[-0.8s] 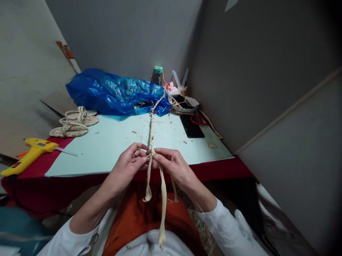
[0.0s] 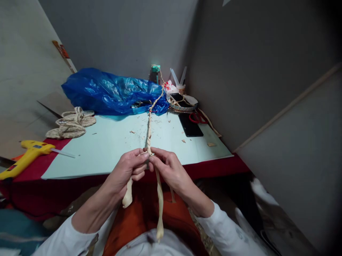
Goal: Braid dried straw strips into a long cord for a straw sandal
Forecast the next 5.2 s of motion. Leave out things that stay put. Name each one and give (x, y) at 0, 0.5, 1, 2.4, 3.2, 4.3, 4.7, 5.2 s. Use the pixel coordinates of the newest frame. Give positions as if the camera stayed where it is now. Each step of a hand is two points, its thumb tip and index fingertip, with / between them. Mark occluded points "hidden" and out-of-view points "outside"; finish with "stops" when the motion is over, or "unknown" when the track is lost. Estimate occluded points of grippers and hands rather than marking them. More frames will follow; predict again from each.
left hand: (152, 154)/(148, 160) (152, 156)/(148, 161) (153, 160)/(150, 161) (150, 179)/(153, 167) (156, 158)/(155, 155) (154, 163)/(150, 170) (153, 164)/(149, 171) (150, 165)/(149, 174)
right hand: (149, 156)/(145, 162) (157, 163)/(154, 168) (155, 181)/(147, 170) (150, 160)/(154, 172) (155, 158)/(151, 167) (155, 185)/(148, 181) (155, 171)/(152, 162) (151, 164)/(146, 174)

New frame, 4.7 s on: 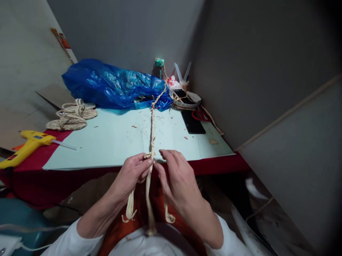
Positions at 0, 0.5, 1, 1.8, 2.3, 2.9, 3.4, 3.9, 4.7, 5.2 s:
left hand: (155, 159)/(151, 166) (152, 160)/(151, 168) (154, 182)/(156, 188) (159, 158)/(158, 156) (158, 161)/(154, 166) (158, 163)/(154, 167) (154, 164)/(153, 165) (152, 184)/(158, 180) (155, 161)/(152, 159) (156, 168)/(153, 169)
right hand: (158, 165)/(154, 157) (153, 159)/(147, 169) (156, 160)/(147, 172) (160, 159)/(160, 172) (162, 169)/(158, 176) (156, 191)/(151, 192) (154, 164)/(148, 168) (156, 161)/(148, 171) (155, 166)/(144, 168) (157, 191)/(151, 185)

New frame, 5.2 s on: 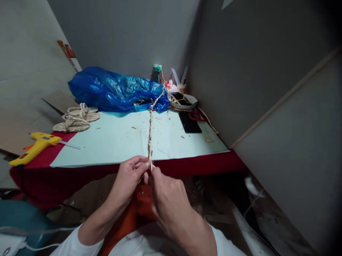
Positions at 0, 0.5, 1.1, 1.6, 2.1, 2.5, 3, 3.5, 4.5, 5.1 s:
left hand: (154, 163)/(151, 165) (153, 165)/(150, 164) (150, 181)/(152, 186) (151, 171)/(153, 170) (155, 169)/(156, 168) (152, 170)/(154, 169) (151, 174)/(151, 177) (154, 194)/(161, 189) (157, 176)/(159, 176) (157, 176)/(156, 170)
right hand: (155, 185)/(150, 179) (150, 162)/(148, 171) (151, 166)/(144, 172) (155, 166)/(151, 177) (160, 183)/(154, 182) (158, 177)/(153, 170) (153, 169)/(147, 177) (154, 171)/(145, 174) (160, 189)/(156, 185) (151, 173)/(147, 169)

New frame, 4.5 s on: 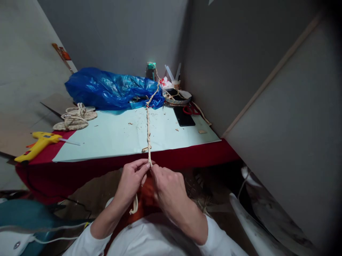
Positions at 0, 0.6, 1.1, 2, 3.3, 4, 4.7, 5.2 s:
braided straw cord: (149, 132) (145, 130) (145, 126) (147, 112) (149, 115) (147, 116) (144, 120) (131, 109)
left hand: (152, 165)/(154, 165) (151, 164)/(151, 159) (149, 157)/(156, 165) unknown
right hand: (156, 177)/(152, 173) (146, 161)/(142, 159) (147, 152)/(144, 159) (156, 133)/(158, 143) (159, 129)/(158, 140) (152, 139)/(154, 146) (150, 153)/(153, 154) (148, 129)/(149, 134)

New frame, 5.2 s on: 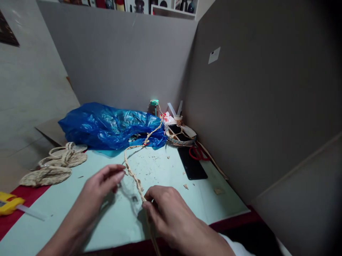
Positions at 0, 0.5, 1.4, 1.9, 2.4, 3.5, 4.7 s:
braided straw cord: (128, 167) (123, 174) (129, 167) (131, 167) (135, 172) (137, 171) (145, 169)
left hand: (128, 172)/(126, 169) (145, 145)/(143, 145) (147, 142)/(144, 144) (148, 144)/(148, 145) (148, 143)/(147, 145) stops
right hand: (149, 203)/(149, 211) (129, 240)/(141, 234) (150, 144)/(148, 145) (151, 140)/(150, 140) (147, 140)/(148, 140) (152, 142)/(149, 137) (149, 139)/(151, 142)

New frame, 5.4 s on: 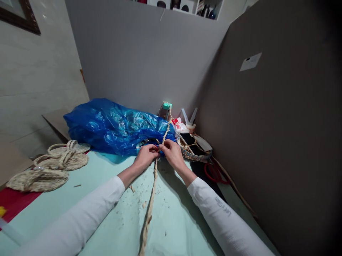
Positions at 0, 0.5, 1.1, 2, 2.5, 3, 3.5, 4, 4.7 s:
braided straw cord: (154, 183) (150, 180) (146, 182) (145, 182) (147, 183) (146, 184) (146, 184) (147, 182) (152, 182)
left hand: (160, 154)/(159, 152) (157, 152)/(157, 150) (158, 148)/(157, 150) (156, 149)/(156, 150) (153, 151)/(155, 151) (153, 150)/(155, 150) (157, 148)/(157, 150) (158, 147)/(157, 147) (157, 152)/(160, 152)
right hand: (161, 146)/(163, 150) (162, 145)/(161, 147) (162, 150)/(160, 152) (162, 148)/(160, 150) (158, 151)/(155, 153) (156, 151)/(155, 153) (160, 150)/(158, 151) (158, 144)/(155, 145) (159, 149)/(160, 146)

